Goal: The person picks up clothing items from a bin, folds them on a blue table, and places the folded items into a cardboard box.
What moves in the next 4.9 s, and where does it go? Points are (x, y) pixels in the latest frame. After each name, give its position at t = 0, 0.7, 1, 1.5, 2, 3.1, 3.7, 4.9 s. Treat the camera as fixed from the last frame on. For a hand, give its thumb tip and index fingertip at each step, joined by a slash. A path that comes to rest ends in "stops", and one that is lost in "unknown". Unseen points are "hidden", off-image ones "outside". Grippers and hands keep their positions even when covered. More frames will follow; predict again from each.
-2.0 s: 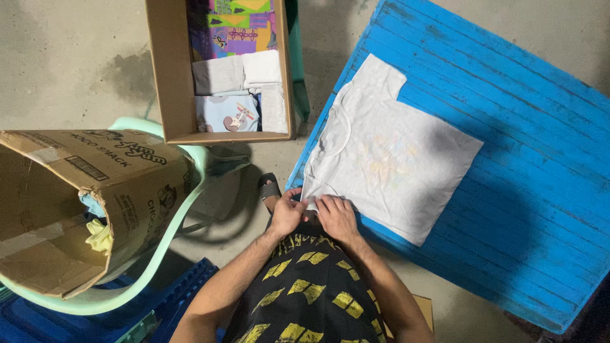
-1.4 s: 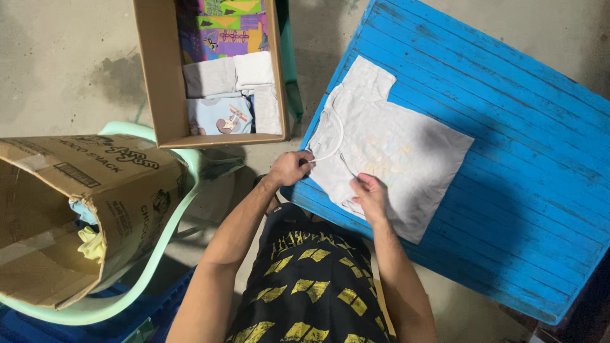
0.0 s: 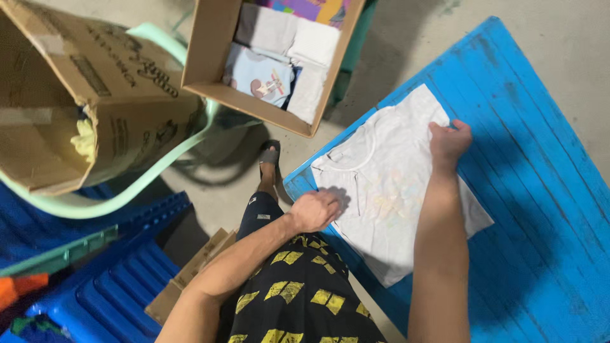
white T-shirt with faded print: (393, 189) (389, 199) (391, 205) (384, 220) (367, 222) (361, 221) (358, 221) (367, 223)
left hand: (339, 213)/(338, 204) (371, 149)/(374, 140) (393, 142)/(405, 130) (366, 168)/(377, 161) (316, 211)/(331, 202) (344, 215)/(357, 187) (305, 174)/(294, 172) (317, 186)/(315, 177)
right hand: (433, 120)/(452, 119) (407, 168)/(416, 165) (449, 199)/(468, 181) (443, 246)/(448, 255) (379, 280)/(381, 275) (369, 238)/(396, 233) (361, 251)/(383, 245) (386, 251)/(405, 248)

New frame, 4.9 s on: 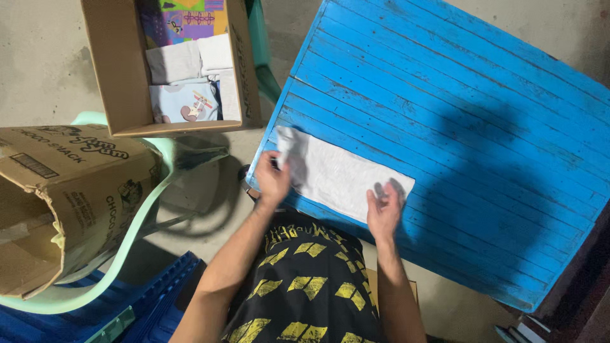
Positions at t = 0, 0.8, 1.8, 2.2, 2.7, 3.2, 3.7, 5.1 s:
white T-shirt with faded print: (341, 175) (370, 192) (354, 196) (355, 164) (350, 169) (356, 161) (354, 157) (190, 36)
left hand: (284, 163)/(278, 155) (331, 218)/(339, 194) (325, 178)/(325, 170) (318, 177)/(314, 160) (317, 201)/(330, 187) (334, 167)/(330, 154) (345, 152)/(324, 152) (175, 119)/(177, 112)
right hand: (369, 192)/(386, 183) (392, 198)/(398, 194) (379, 193)/(397, 192) (360, 190)/(366, 179) (351, 205)/(351, 198) (379, 171)/(384, 164) (376, 155)/(387, 157) (209, 31)/(204, 27)

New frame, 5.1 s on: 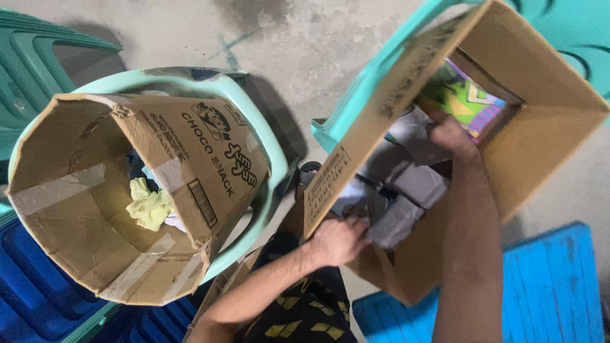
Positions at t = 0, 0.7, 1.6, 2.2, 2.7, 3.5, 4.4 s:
white T-shirt with faded print: (416, 133) (411, 126) (409, 164) stops
pale yellow tank top: (148, 205) (148, 205) (148, 205) (148, 205) (175, 193) (194, 273) outside
left hand: (367, 242)/(364, 223) (367, 241)/(362, 225) (312, 311)/(309, 291) (169, 286)/(167, 272) (175, 271)/(175, 265) (122, 263)/(105, 250) outside
right hand: (426, 133)/(422, 118) (371, 127)/(396, 116) (396, 242)/(405, 221) (156, 225)/(159, 207) (181, 206)/(181, 188) (276, 274)/(276, 249) outside

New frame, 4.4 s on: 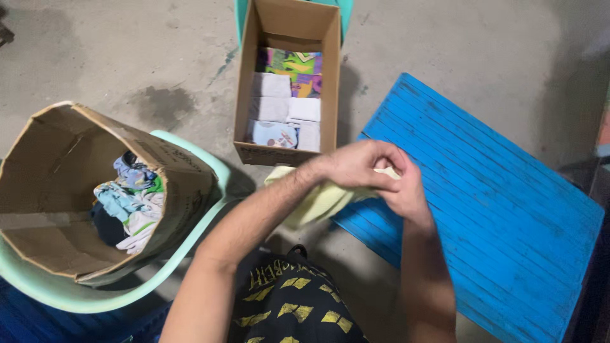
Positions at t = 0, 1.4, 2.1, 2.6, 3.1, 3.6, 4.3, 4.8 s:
pale yellow tank top: (319, 198) (391, 144) (436, 211) (436, 221) (441, 211) (425, 183) (391, 200) (394, 201)
left hand: (397, 181)/(403, 170) (332, 94)/(333, 94) (409, 203)/(409, 180) (414, 215)/(414, 206) (406, 192)/(411, 172) (417, 149)/(419, 147) (341, 200)/(347, 185) (355, 176)/(351, 173)
right hand: (370, 180)/(378, 152) (465, 179)/(467, 180) (470, 193)/(473, 182) (483, 224)/(487, 214) (485, 226)/(488, 217) (482, 206)/(484, 205) (389, 253)/(395, 254) (389, 250)/(392, 253)

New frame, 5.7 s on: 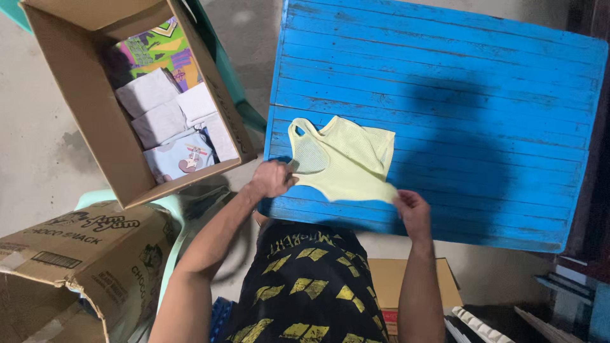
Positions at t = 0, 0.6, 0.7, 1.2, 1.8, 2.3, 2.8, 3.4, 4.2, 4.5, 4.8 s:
pale yellow tank top: (345, 164) (345, 163) (345, 163) (354, 177) (358, 183) (344, 145) (292, 154) (368, 129) (349, 154) (347, 162) (342, 152)
left hand: (295, 180)/(288, 177) (331, 213)/(334, 201) (329, 207)/(334, 197) (333, 183)/(337, 178) (353, 171)/(362, 165) (339, 146)/(348, 141) (262, 98)/(270, 89) (298, 80)/(301, 74) (294, 197)/(304, 185) (309, 185)/(308, 176) (335, 162)/(341, 139)
right hand: (398, 196)/(400, 193) (373, 209)/(382, 195) (372, 215)/(381, 195) (400, 218)/(403, 205) (364, 207)/(387, 184) (330, 182)/(348, 164) (362, 192)/(362, 185) (454, 138)/(457, 127) (398, 188)/(396, 184) (392, 183)/(400, 179) (343, 168)/(353, 147)

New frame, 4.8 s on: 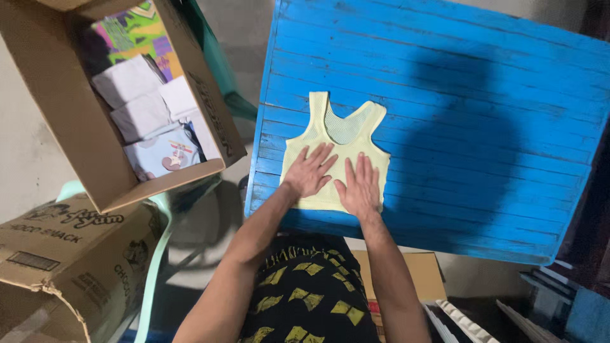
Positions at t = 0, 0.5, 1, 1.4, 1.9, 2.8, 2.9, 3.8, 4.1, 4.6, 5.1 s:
pale yellow tank top: (336, 167) (342, 165) (335, 169) (336, 172) (337, 172) (341, 177) (342, 177) (345, 155) (336, 146) stops
left hand: (328, 177)/(336, 154) (318, 113)/(307, 99) (321, 131)/(324, 111) (329, 133)/(322, 105) (328, 141)/(320, 113) (280, 217)/(289, 204) (278, 215)/(289, 202) (294, 146)/(296, 147) (274, 125)/(280, 132) (290, 170)/(269, 157) (336, 167)/(340, 139)
right hand: (336, 183)/(348, 161) (385, 138)/(394, 134) (361, 140)/(372, 118) (357, 143)/(378, 120) (356, 154)/(378, 132) (388, 234)/(380, 220) (387, 231)/(378, 219) (414, 149)/(411, 148) (394, 126)/(395, 128) (380, 174)/(384, 173) (336, 165)/(346, 144)

